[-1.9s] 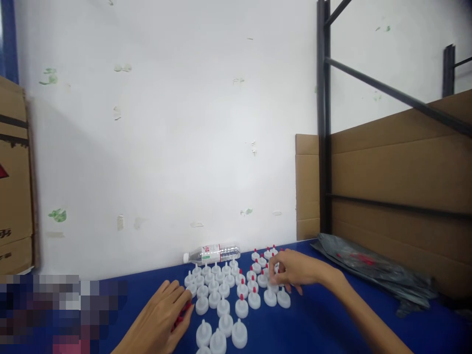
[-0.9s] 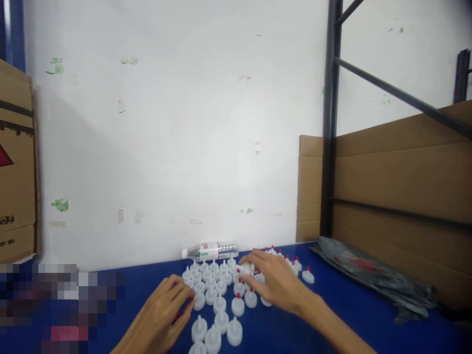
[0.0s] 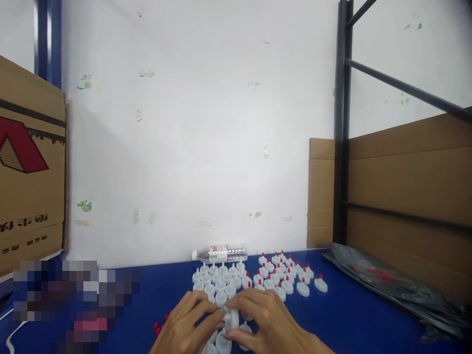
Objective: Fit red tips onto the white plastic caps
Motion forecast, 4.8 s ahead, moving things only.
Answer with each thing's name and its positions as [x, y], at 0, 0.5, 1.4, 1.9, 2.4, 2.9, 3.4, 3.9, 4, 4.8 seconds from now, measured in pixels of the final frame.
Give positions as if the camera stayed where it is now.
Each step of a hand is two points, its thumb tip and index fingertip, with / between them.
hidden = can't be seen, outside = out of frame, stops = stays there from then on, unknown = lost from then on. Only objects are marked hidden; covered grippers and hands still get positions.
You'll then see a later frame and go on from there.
white plastic nozzle cap: [232, 321] [230, 323] [279, 257] [300, 297] stops
white plastic nozzle cap: [278, 303] [278, 303] [278, 303] [278, 303] [278, 303] [271, 284] [251, 294] [237, 325] [241, 328] [241, 335]
small red tip: hidden [219, 320] [268, 254] [296, 288] stops
left hand: [216, 318]/[225, 314] [219, 317]/[221, 338] [191, 300]/[191, 315] [188, 311]/[193, 320] [185, 303]/[201, 312] [183, 304]/[210, 301] [202, 307]/[223, 292] [220, 327]/[237, 317] [224, 335]/[241, 326] [226, 336]/outside
right hand: [227, 341]/[225, 307] [231, 337]/[224, 304] [270, 255]/[271, 258] [302, 299]/[296, 296] [297, 276]/[291, 276] [270, 277]/[275, 281] [248, 299]/[246, 293] outside/[237, 314] outside/[237, 319] outside/[232, 333]

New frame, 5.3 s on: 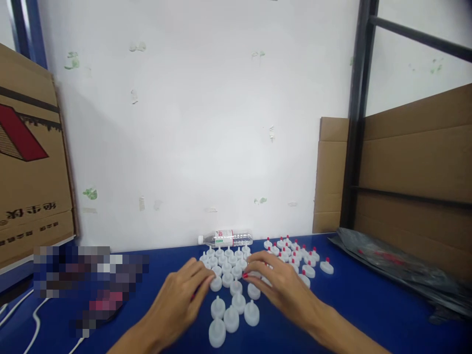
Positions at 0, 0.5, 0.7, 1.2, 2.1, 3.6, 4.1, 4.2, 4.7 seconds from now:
white plastic nozzle cap: [254, 274] [278, 268] [284, 289] hidden hidden hidden hidden hidden hidden
white plastic nozzle cap: [251, 314] [251, 314] [251, 314] [251, 313] [244, 304] [260, 291] [264, 310] stops
white plastic nozzle cap: [238, 303] [238, 303] [238, 303] [238, 303] [238, 303] [238, 303] [238, 303] [238, 303] [251, 295]
small red tip: [245, 276] [272, 262] [284, 274] hidden hidden hidden hidden hidden hidden
small red tip: hidden hidden hidden [205, 268] hidden [252, 296] [265, 300] stops
left hand: [211, 278]/[216, 285] [201, 279]/[201, 281] [201, 281]/[200, 285] [205, 271]/[209, 274] [226, 301]/[238, 303] [198, 274]/[204, 283] [196, 282]/[197, 288] [194, 283]/[196, 291] [197, 280]/[197, 289]
right hand: [249, 278]/[246, 274] [273, 265]/[275, 269] [285, 282]/[285, 282] [252, 327]/[253, 297] [244, 316]/[235, 295] [258, 298]/[253, 296] [257, 309]/[254, 301] [251, 322]/[243, 304] [246, 315]/[242, 301]

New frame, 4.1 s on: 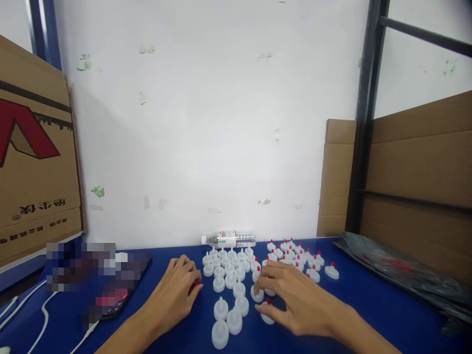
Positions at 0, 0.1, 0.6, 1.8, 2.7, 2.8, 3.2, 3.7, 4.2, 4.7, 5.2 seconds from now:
white plastic nozzle cap: [241, 305] [241, 305] [255, 297] [243, 298] [270, 259] [277, 252] [282, 250] [279, 273] hidden hidden hidden
white plastic nozzle cap: [234, 321] [234, 321] [234, 321] [234, 321] [234, 321] [234, 321] [234, 321] [234, 321] [234, 321] [235, 323] [244, 308]
small red tip: hidden hidden hidden [235, 303] [260, 257] [270, 248] [275, 245] [277, 264] hidden hidden hidden
small red tip: hidden hidden hidden hidden hidden hidden hidden hidden hidden [205, 284] [212, 272]
left hand: [199, 281]/[200, 287] [197, 282]/[199, 290] [200, 279]/[201, 288] [236, 299]/[239, 320] [203, 274]/[207, 274] [198, 273]/[200, 271] [195, 276]/[194, 278] [199, 280]/[202, 286] [200, 285]/[207, 291] [202, 283]/[207, 289] [212, 277]/[220, 275]
right hand: [261, 311]/[258, 303] [255, 323]/[247, 305] [250, 316]/[246, 302] [253, 310]/[250, 320] [273, 261]/[262, 259] [277, 253]/[267, 251] [278, 250]/[271, 247] [279, 270]/[275, 270] [267, 261]/[265, 266] [243, 343]/[226, 325] [241, 327]/[234, 308]

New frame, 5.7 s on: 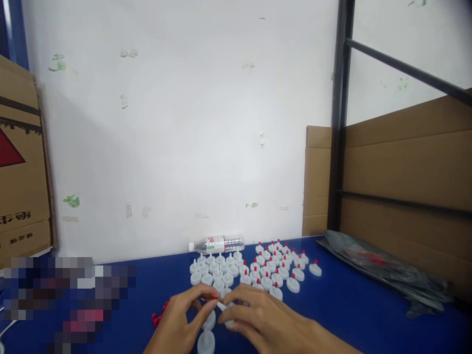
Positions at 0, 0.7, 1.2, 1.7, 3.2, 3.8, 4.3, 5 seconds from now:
white plastic nozzle cap: [228, 314] [229, 309] [228, 306] [230, 313] [279, 251] [280, 256] hidden hidden
small red tip: [215, 301] [217, 308] [217, 309] [219, 312] [269, 238] hidden hidden hidden
left hand: [218, 299]/[220, 300] [221, 306]/[221, 311] [218, 311]/[218, 326] unknown
right hand: [232, 330]/[217, 325] [235, 329]/[219, 328] [233, 317]/[224, 322] [237, 317]/[222, 331] [267, 240]/[269, 250] [270, 240]/[275, 259] [256, 259]/[257, 264] outside

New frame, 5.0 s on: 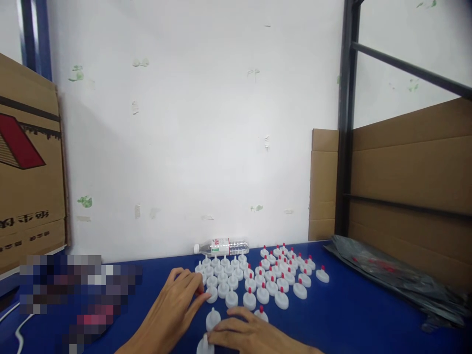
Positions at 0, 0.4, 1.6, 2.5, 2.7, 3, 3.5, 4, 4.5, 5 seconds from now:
white plastic nozzle cap: [206, 346] [217, 326] [217, 343] [231, 323] [235, 324] [237, 332] [236, 308] [273, 253] [288, 249] [297, 252]
small red tip: [201, 290] [216, 298] [219, 329] hidden hidden hidden [240, 327] [283, 250] [280, 236] [289, 243]
left hand: [206, 290]/[201, 300] [212, 297]/[214, 304] [215, 335]/[216, 333] unknown
right hand: outside outside/[212, 341] outside outside/[235, 339] outside/[241, 338] [228, 353]/[250, 340] [233, 336]/[243, 322] [274, 248]/[275, 268] [277, 237]/[273, 236] [288, 244]/[291, 247]

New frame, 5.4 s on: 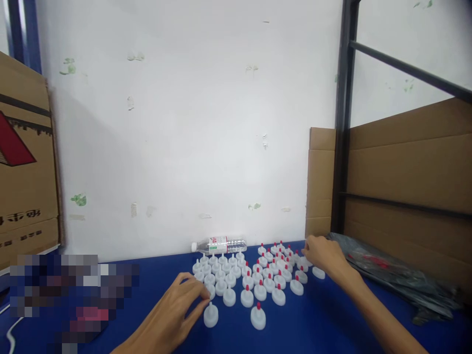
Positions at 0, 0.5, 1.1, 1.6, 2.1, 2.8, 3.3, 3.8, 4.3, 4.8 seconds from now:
white plastic nozzle cap: [308, 259] [311, 273] [311, 274] stops
white plastic nozzle cap: [211, 316] [212, 316] [213, 323] [233, 311] [232, 308] [235, 310] [235, 314] [234, 303] [306, 232] [310, 245]
small red tip: [209, 300] [213, 304] [214, 311] hidden hidden [232, 330] [233, 344] [233, 328] hidden hidden
left hand: [206, 299]/[210, 304] [211, 305]/[215, 309] [212, 315]/[214, 315] [219, 326]/[228, 332] unknown
right hand: [308, 248]/[309, 251] [314, 262]/[310, 264] [266, 250]/[265, 256] [226, 342]/[221, 299] outside/[218, 306] outside/[227, 316] outside/[219, 309] [228, 335]/[224, 294] [288, 226]/[292, 227] [305, 238]/[306, 242]

